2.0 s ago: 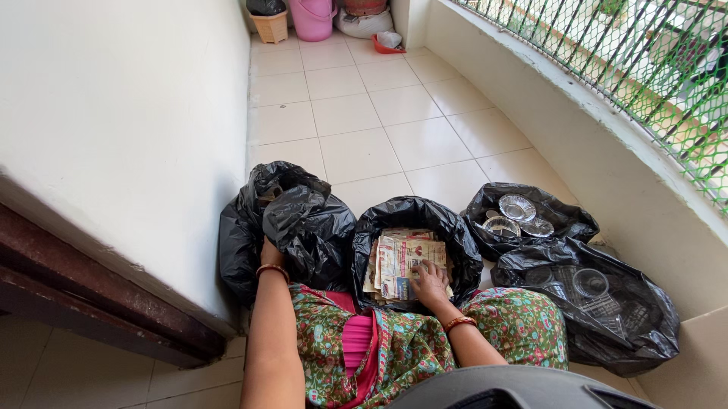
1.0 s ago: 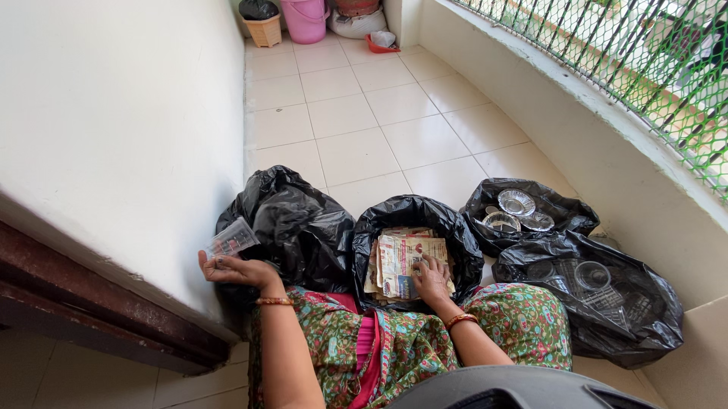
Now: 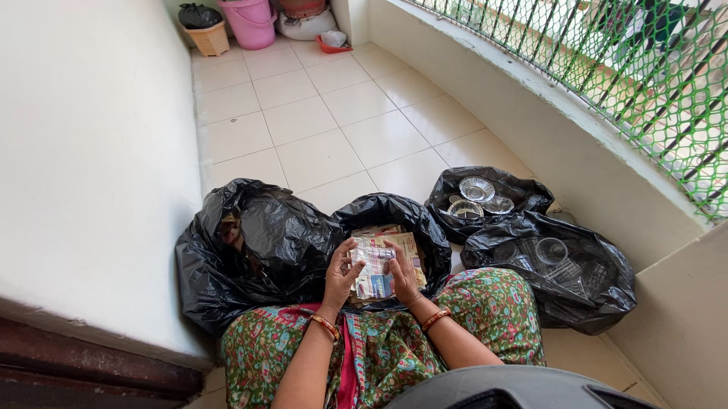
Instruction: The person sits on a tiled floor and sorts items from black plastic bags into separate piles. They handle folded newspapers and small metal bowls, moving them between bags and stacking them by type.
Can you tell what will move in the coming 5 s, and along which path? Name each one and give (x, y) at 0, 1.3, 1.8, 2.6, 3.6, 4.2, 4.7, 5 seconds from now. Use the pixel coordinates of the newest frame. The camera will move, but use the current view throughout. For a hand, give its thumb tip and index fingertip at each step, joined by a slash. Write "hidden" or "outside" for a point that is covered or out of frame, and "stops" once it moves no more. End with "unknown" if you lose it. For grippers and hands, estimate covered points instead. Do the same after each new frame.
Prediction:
clear plastic cup: (372, 256) (374, 261) (374, 268) (448, 225) (545, 274) (533, 274) (521, 273) (521, 273)
left hand: (362, 264)/(354, 245) (367, 270)/(358, 248) (375, 274)/(368, 258) (362, 264)/(363, 256) (254, 319)/(251, 311) (263, 387)/(263, 371) outside outside
right hand: (392, 259)/(386, 241) (376, 273)/(364, 257) (375, 280)/(364, 271) (465, 228)/(471, 216) (556, 294)/(559, 288) (582, 298)/(550, 297) outside/(687, 332) (667, 290)/(630, 305)

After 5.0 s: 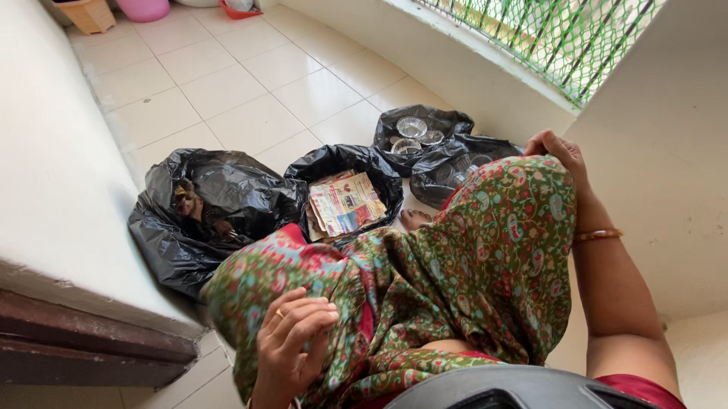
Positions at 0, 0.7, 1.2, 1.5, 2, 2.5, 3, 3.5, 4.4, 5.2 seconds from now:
left hand: (328, 316)/(330, 312) (385, 259)/(379, 253) (324, 310)/(296, 318) (370, 322)/(368, 302) (143, 262)/(140, 267) (336, 168)/(335, 161) (197, 191)/(195, 188) (224, 230)/(212, 220) (179, 219)/(181, 219) (193, 160)/(192, 159)
right hand: (548, 130)/(528, 152) (541, 144)/(534, 152) (459, 209)/(456, 189) (448, 190)/(444, 184) (530, 109)/(531, 106) (381, 263)/(374, 257) (360, 209)/(357, 205) (289, 246)/(283, 242) (298, 218)/(291, 212) (294, 178)/(292, 166)

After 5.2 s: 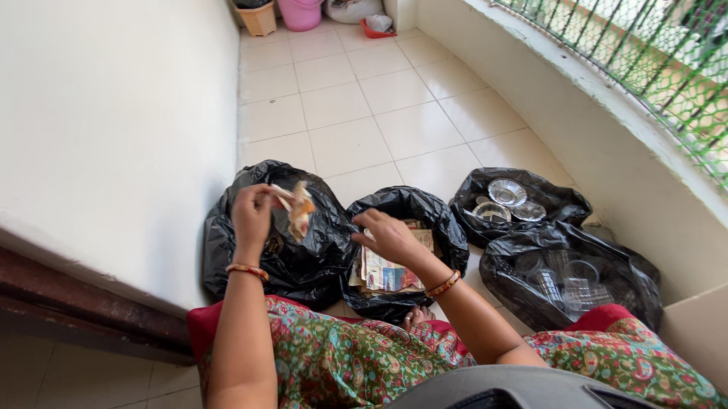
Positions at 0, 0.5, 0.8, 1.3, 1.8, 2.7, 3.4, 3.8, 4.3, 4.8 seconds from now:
newspaper piece with orange circles: (298, 209) (378, 227) (385, 212) (367, 218) (363, 214) (368, 215) (359, 208) (355, 205) (394, 234) (396, 249)
left hand: (267, 193)/(268, 191) (362, 213)/(364, 208) (346, 206)/(346, 201) (382, 231)/(374, 228) (342, 208)/(348, 205) (338, 200)/(340, 204) (326, 198)/(333, 202) (321, 197)/(329, 203) (384, 257)/(385, 230) (376, 267)/(377, 244)
right hand: (353, 238)/(357, 222) (385, 227)/(390, 221) (397, 202)/(396, 206) (386, 209)/(387, 205) (388, 201)/(388, 202) (395, 190)/(397, 185) (393, 195)/(387, 199) (385, 212)/(390, 218) (416, 235)/(422, 239) (421, 259)/(431, 262)

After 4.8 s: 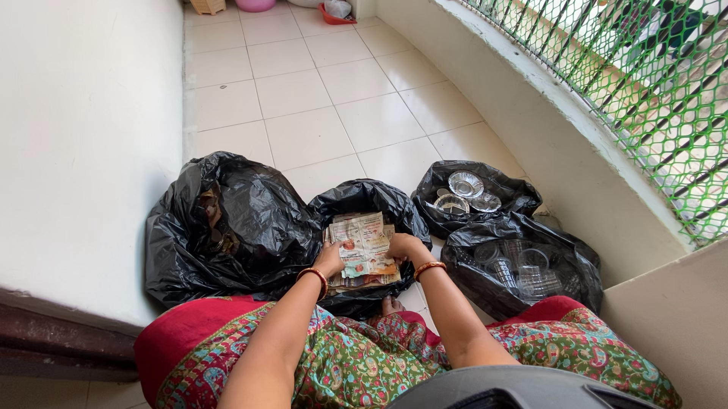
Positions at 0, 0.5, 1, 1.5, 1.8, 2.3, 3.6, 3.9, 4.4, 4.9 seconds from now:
left hand: (342, 265)/(342, 241) (337, 263)/(338, 243) (354, 241)/(358, 223) (365, 267)/(362, 248) (388, 294)/(376, 280) (365, 301)/(373, 290) (239, 242)/(232, 236) (238, 241)/(233, 239) (255, 242)/(251, 239) (243, 251)/(238, 251)
right hand: (387, 256)/(396, 258) (353, 257)/(350, 233) (361, 264)/(369, 237) (367, 259)/(370, 235) (370, 259)/(369, 232) (371, 264)/(369, 232) (362, 245)/(362, 229) (358, 267)/(351, 252) (345, 259)/(340, 242) (344, 257)/(341, 240)

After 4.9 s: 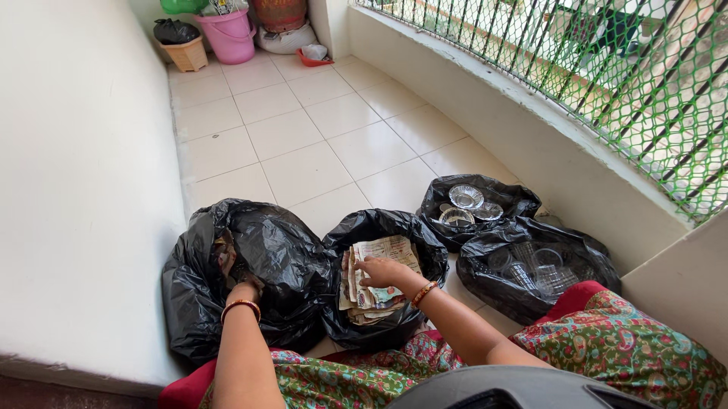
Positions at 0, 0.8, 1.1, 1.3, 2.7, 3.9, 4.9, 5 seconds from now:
newspaper piece with red stripe: hidden hidden hidden hidden hidden (315, 243) (330, 231) (332, 234)
left hand: (259, 293)/(254, 293) (258, 299)/(254, 304) (244, 294)/(241, 299) (247, 299)/(245, 304) (236, 243)/(239, 259) (324, 241)/(322, 233) (297, 236)/(294, 231) (293, 232)/(297, 230)
right hand: (361, 285)/(356, 268) (362, 283)/(356, 268) (363, 282)/(357, 267) (362, 282)/(357, 268) (363, 286)/(357, 271) (336, 262)/(336, 244) (374, 214)/(374, 214) (371, 215)/(372, 214)

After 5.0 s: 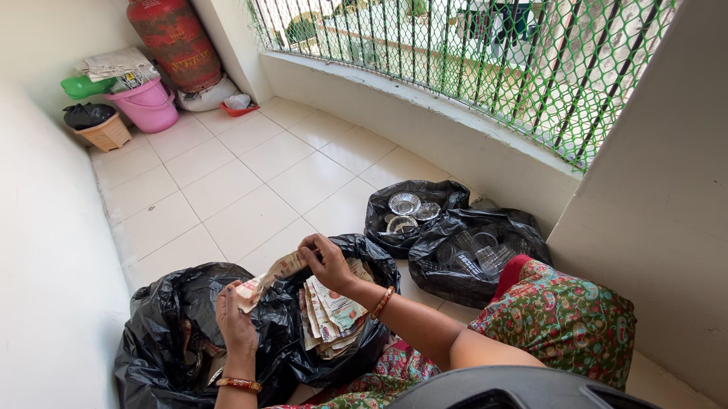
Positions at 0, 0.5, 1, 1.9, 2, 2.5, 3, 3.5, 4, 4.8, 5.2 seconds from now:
newspaper piece with red stripe: (270, 278) (291, 287) (286, 270) (283, 289) (281, 289) (280, 279) (265, 289) (251, 287) (311, 313) (284, 281) (272, 280)
left hand: (231, 288)/(237, 284) (259, 300)/(280, 284) (267, 293)/(268, 289) (246, 294)/(241, 282) (242, 294)/(236, 284) (273, 294)/(265, 275) (258, 294)/(248, 277) (241, 294)/(220, 274) (296, 306)/(293, 283) (246, 290)/(252, 291) (240, 295)/(232, 291)
right hand: (301, 250)/(303, 248) (303, 249)/(307, 245) (319, 229)/(318, 230) (308, 274)/(291, 267) (309, 273)/(288, 262) (300, 276)/(286, 246) (299, 300)/(281, 280) (304, 277)/(291, 267) (289, 284)/(291, 267) (307, 246)/(311, 240) (302, 261)/(294, 253)

